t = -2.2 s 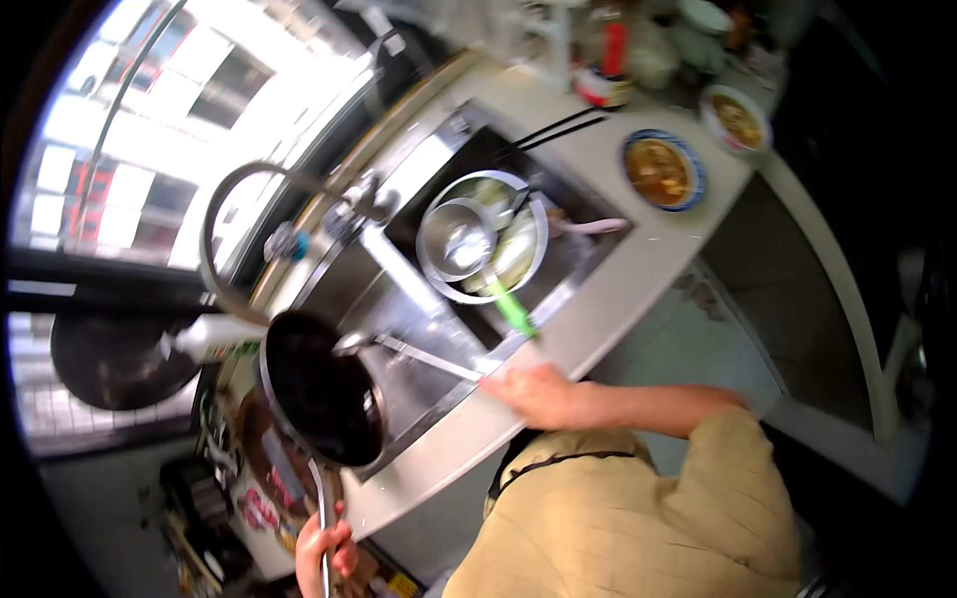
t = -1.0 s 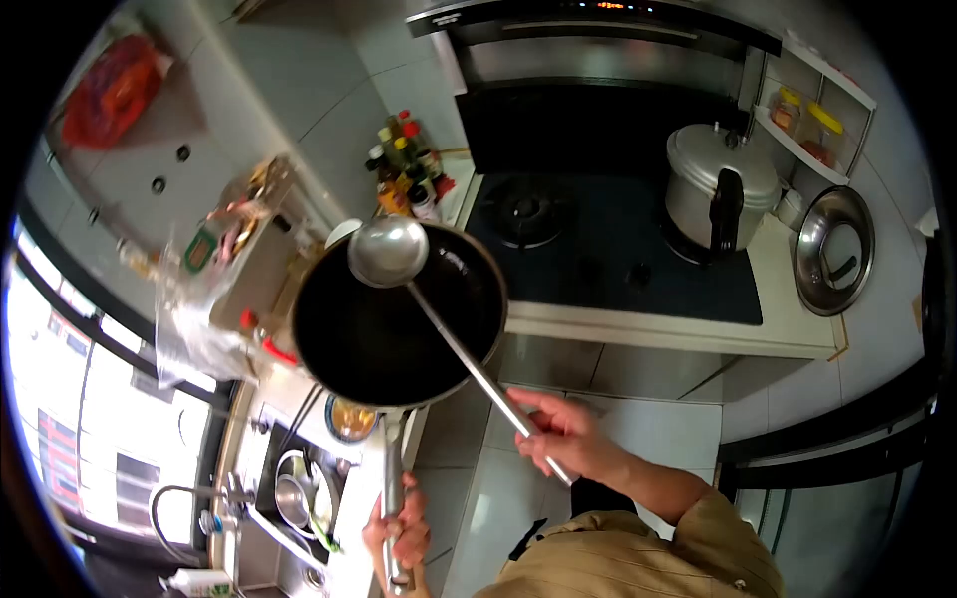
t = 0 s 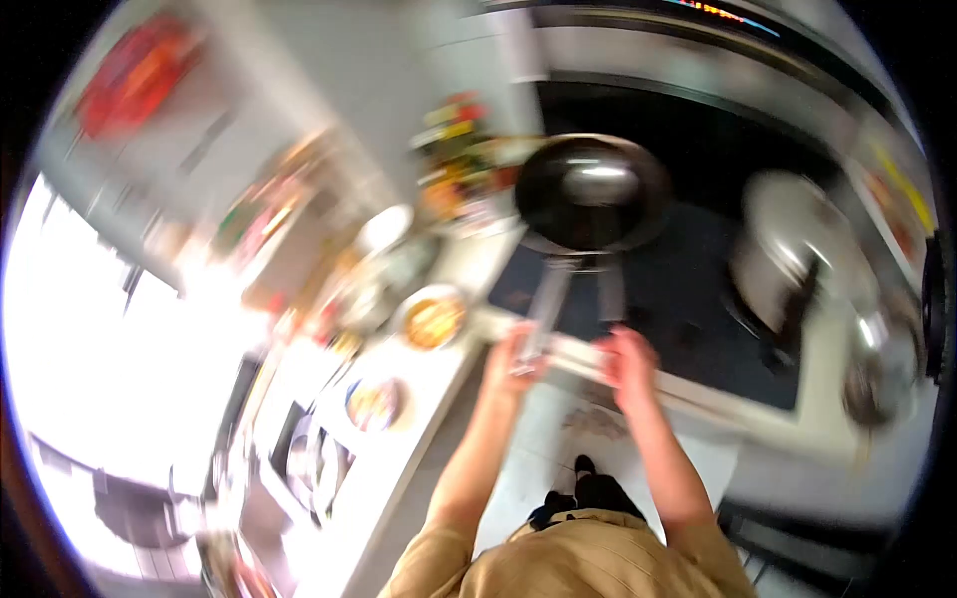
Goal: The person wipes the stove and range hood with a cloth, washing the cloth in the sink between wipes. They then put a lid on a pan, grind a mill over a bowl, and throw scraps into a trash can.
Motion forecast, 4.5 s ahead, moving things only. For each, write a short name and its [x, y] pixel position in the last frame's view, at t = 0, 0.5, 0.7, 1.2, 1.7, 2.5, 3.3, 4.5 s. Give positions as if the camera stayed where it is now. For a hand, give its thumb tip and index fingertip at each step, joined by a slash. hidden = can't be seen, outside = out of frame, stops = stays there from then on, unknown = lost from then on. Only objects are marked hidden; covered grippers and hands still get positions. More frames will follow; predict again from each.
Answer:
small white cloth: hidden hidden hidden hidden hidden [579, 291] [539, 282] [339, 543]
left hand: [513, 329]/[529, 333] [455, 489]/[460, 487] [522, 466]/[522, 467] [649, 427]/[649, 424] [667, 393]/[666, 390] [574, 371]/[570, 362] [538, 287]/[537, 277] [338, 549]/[333, 543]
right hand: [611, 337]/[603, 327] [609, 429]/[609, 420] [733, 415]/[736, 405] [819, 302]/[821, 288] [814, 339]/[813, 336] [589, 292]/[588, 291] [668, 356]/[663, 345] [402, 535]/[396, 535]

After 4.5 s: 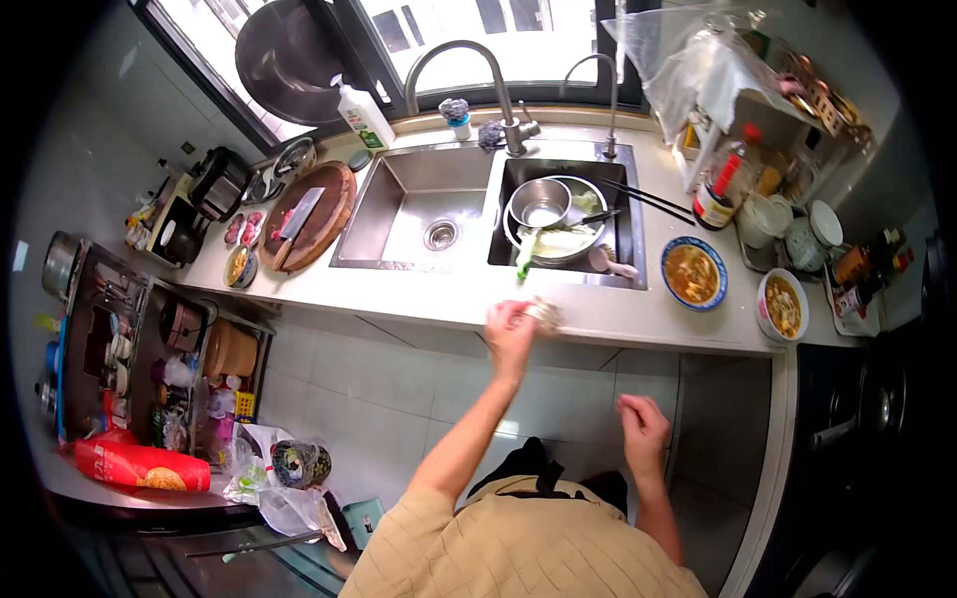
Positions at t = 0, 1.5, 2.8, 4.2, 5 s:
small white cloth: [538, 315] [435, 175] [431, 192] [434, 198] hidden
left hand: [529, 318]/[530, 307] [435, 169]/[435, 169] [445, 196]/[443, 192] [432, 186]/[434, 191] [437, 227]/[442, 215]
right hand: [630, 407]/[626, 401] [456, 162]/[456, 155] [426, 181]/[427, 177] [446, 180]/[438, 182] [432, 184]/[425, 199]

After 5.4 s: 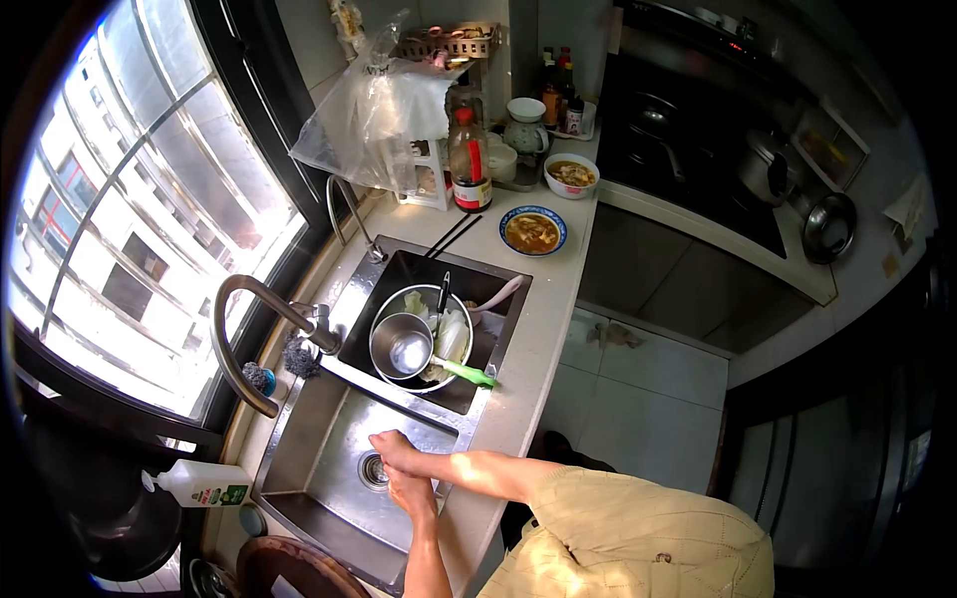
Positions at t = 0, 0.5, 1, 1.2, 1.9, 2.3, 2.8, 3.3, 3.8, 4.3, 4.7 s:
small white cloth: hidden [455, 470] [646, 265] [666, 225] [616, 158] [660, 170] [691, 178] [694, 162] [677, 166] [706, 194] [713, 199]
left hand: [413, 459]/[398, 459] [454, 480]/[445, 476] [641, 262]/[629, 251] [657, 213]/[650, 202] [614, 157]/[610, 151] [671, 178]/[671, 172] [705, 189]/[704, 182] [700, 165]/[702, 163] [682, 178]/[678, 171] [715, 206]/[713, 198] [726, 213]/[722, 203]
right hand: [368, 436]/[380, 454] [443, 439]/[447, 438] [660, 259]/[656, 259] [687, 221]/[684, 221] [627, 168]/[624, 158] [679, 180]/[675, 178] [718, 190]/[715, 177] [724, 184]/[721, 170] [690, 177]/[681, 171] [723, 210]/[722, 193] [733, 228]/[733, 208]

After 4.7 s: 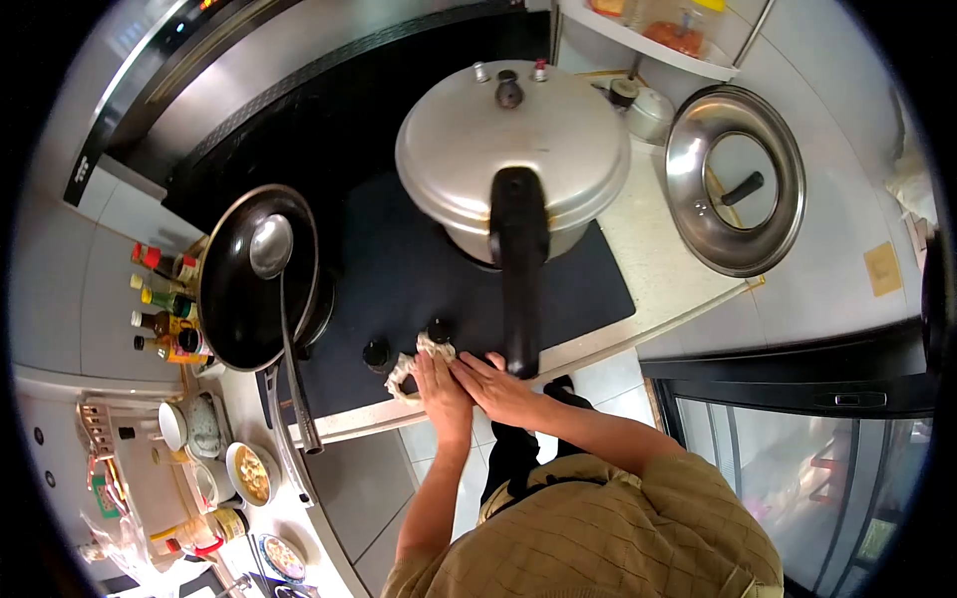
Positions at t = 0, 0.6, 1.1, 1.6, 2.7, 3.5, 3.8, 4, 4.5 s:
small white cloth: [414, 366] [587, 246] [609, 216] [632, 249] [632, 249] [631, 231] [607, 240] [491, 343] [262, 191]
left hand: [454, 369]/[437, 352] [619, 266]/[614, 240] [639, 233]/[627, 217] [485, 506]/[474, 498] [446, 501]/[445, 496] [317, 483]/[333, 455] [273, 484]/[284, 449] [259, 476]/[264, 456] [180, 446]/[189, 436]
right hand: [478, 393]/[457, 363] [622, 257]/[616, 232] [630, 225]/[621, 204] [582, 354]/[565, 343] outside [626, 248]/[635, 229] [610, 260]/[610, 247] [510, 325]/[508, 306] [271, 181]/[278, 163]

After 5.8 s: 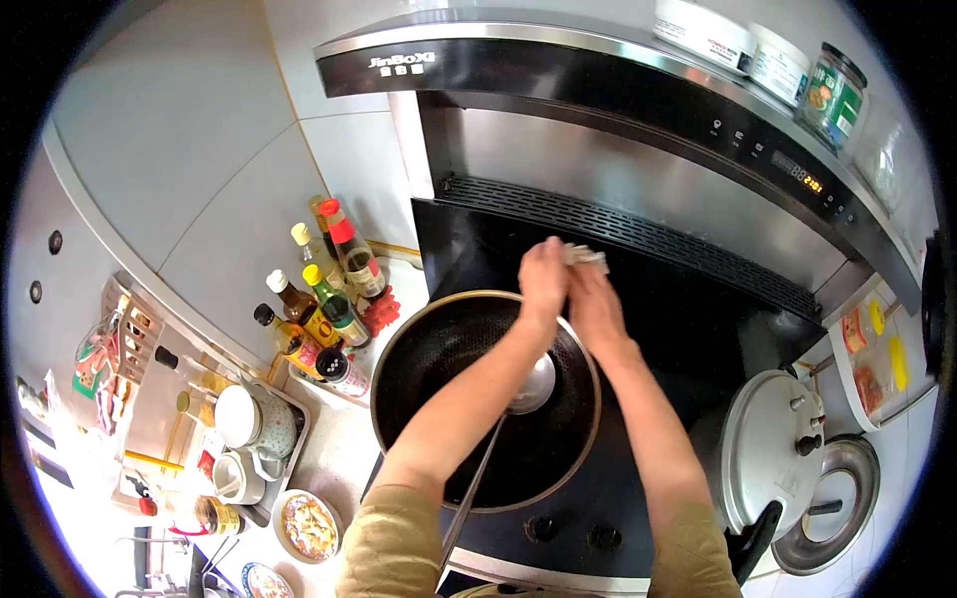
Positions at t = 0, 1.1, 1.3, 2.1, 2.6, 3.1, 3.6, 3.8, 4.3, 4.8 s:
small white cloth: [583, 259] [661, 231] [598, 203] [751, 254] [662, 267] [717, 538] outside outside outside outside
left hand: [551, 242]/[559, 246] [644, 247]/[649, 224] [577, 219]/[578, 209] [738, 270]/[736, 261] [640, 263]/[638, 260] [718, 503]/[722, 481] outside outside outside outside
right hand: [570, 285]/[558, 262] [649, 260]/[644, 245] [591, 233]/[584, 227] [750, 274]/[743, 266] [666, 264]/[660, 261] [738, 480]/[727, 469] outside outside outside outside

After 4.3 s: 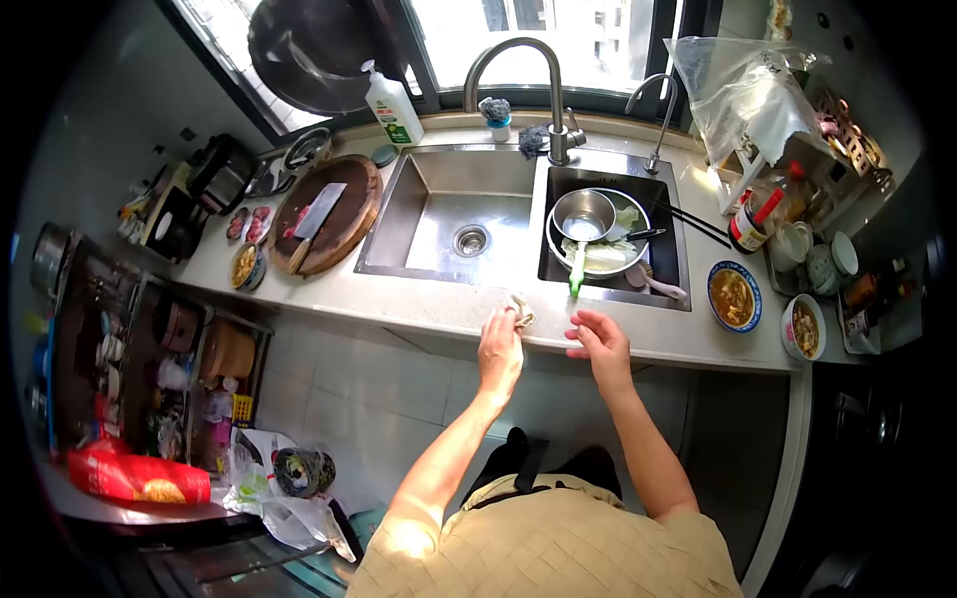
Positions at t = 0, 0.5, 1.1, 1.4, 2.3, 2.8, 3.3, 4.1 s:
small white cloth: [519, 312] [530, 247] [474, 187] [478, 174] [472, 211] [480, 224] [488, 226] [499, 229]
left hand: [520, 333]/[518, 316] [518, 256]/[524, 244] [467, 182]/[474, 182] [476, 177]/[478, 177] [472, 207]/[479, 210] [475, 199]/[487, 212] [497, 247]/[495, 247] [503, 229]/[499, 239]
right hand: [585, 327]/[582, 314] [581, 189]/[563, 184] [568, 122]/[577, 125] [560, 142]/[564, 136] [473, 197]/[475, 197] [482, 200]/[481, 200] [484, 229]/[479, 224] [548, 159]/[553, 156]

